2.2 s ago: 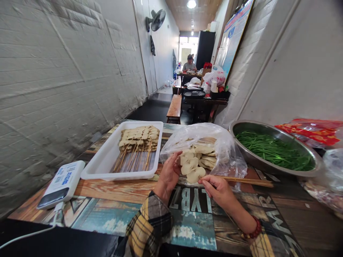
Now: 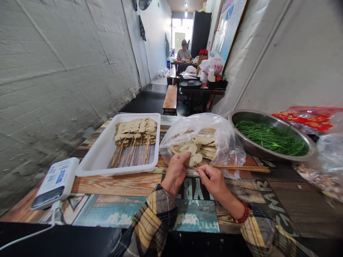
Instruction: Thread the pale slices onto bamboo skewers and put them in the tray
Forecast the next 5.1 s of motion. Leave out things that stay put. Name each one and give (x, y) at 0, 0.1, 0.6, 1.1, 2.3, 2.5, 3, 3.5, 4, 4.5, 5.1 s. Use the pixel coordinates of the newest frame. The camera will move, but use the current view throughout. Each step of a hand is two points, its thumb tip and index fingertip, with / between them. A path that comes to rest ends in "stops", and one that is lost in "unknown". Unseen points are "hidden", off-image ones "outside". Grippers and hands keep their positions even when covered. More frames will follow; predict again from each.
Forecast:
bamboo skewer with pale slices: (195, 160) (195, 160) (198, 160) (199, 161) (197, 169) (198, 168) (198, 165) (214, 151) (214, 151) (212, 152) (210, 153)
left hand: (192, 152)/(192, 150) (193, 153)/(192, 151) (195, 154)/(195, 152) (194, 153)/(195, 152) (187, 150)/(187, 153) (190, 152)/(189, 156) (185, 148)/(186, 148) (184, 149)/(183, 148) (192, 164)/(191, 157) (192, 163)/(192, 159) (194, 163)/(194, 164)
right hand: (199, 169)/(197, 175) (199, 169)/(197, 175) (200, 168)/(199, 175) (202, 168)/(201, 175) (203, 176)/(203, 183) (203, 175)/(203, 183) (204, 173)/(203, 180) (220, 159)/(216, 162) (218, 159)/(216, 164) (217, 159)/(214, 164) (215, 160)/(212, 165)

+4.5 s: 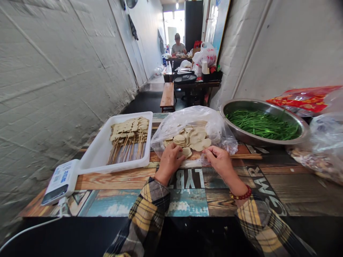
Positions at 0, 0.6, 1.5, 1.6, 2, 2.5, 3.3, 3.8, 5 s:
bamboo skewer with pale slices: (201, 144) (200, 145) (200, 145) (200, 144) (199, 145) (194, 152) (194, 160) stops
pale round slice: hidden hidden (178, 148) (178, 147) (175, 146) (173, 145) (170, 146) (172, 144) (174, 146)
left hand: (184, 156)/(183, 153) (186, 156)/(186, 157) (183, 153)/(185, 157) (183, 152)/(184, 156) (177, 145)/(177, 148) (175, 145)/(175, 142) (173, 145)/(173, 141) (173, 146)/(173, 141) (176, 148)/(176, 145)
right hand: (205, 151)/(204, 156) (203, 152)/(202, 157) (204, 151)/(202, 155) (204, 151)/(202, 155) (203, 151)/(202, 155) (198, 160)/(198, 165) (202, 167)/(202, 171) stops

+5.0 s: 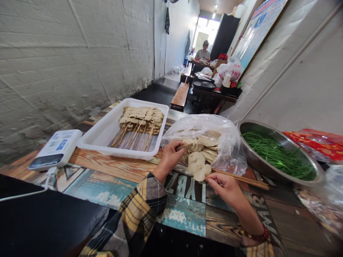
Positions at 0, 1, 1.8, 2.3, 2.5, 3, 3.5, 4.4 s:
right hand: (208, 179)/(206, 185) (209, 179)/(205, 182) (208, 178)/(205, 181) (207, 178)/(204, 180) (207, 179)/(203, 178) (208, 179)/(202, 177) (207, 178)/(202, 176) (205, 177)/(202, 180)

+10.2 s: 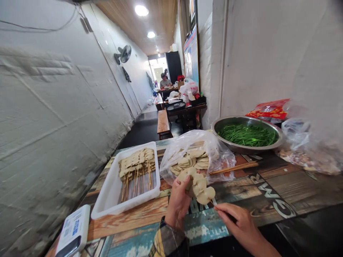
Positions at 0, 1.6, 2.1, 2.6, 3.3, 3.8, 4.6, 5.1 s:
bamboo skewer with pale slices: (204, 193) (168, 212) (122, 175) (123, 174) (125, 171) stops
pale round slice: (188, 176) (150, 195) (108, 170) (120, 168) hidden hidden hidden hidden
left hand: (190, 175)/(193, 172) (145, 203)/(154, 193) (163, 218)/(165, 215) (165, 216)/(168, 214) (162, 214)/(167, 215) (162, 213)/(167, 212) (161, 211)/(163, 203) (163, 207)/(163, 201)

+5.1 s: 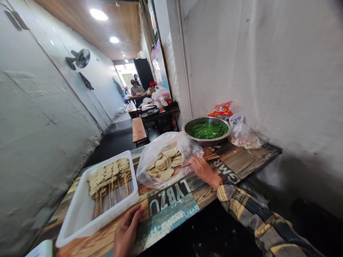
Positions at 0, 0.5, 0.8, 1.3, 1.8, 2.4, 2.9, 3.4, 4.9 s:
bundle of bamboo skewers: (203, 160) (187, 175) (195, 179) (193, 182) (196, 175) (201, 170) (214, 157) (217, 150) (217, 151)
single bare bamboo skewer: hidden hidden hidden hidden (167, 189) (167, 189) (159, 185) (156, 172) (190, 170)
left hand: (141, 210)/(141, 206) (161, 190)/(163, 188) (169, 194)/(170, 199) (169, 200)/(169, 205) (153, 205)/(155, 214) (148, 209)/(149, 217) (141, 215)/(140, 223) (145, 205)/(146, 210) (165, 174)/(165, 176)
right hand: (192, 166)/(188, 165) (178, 184)/(181, 187) (175, 193)/(181, 195) (176, 196)/(181, 197) (182, 187)/(188, 185) (186, 182)/(192, 181) (197, 160)/(194, 159) (208, 157)/(203, 156) (178, 159)/(179, 162)

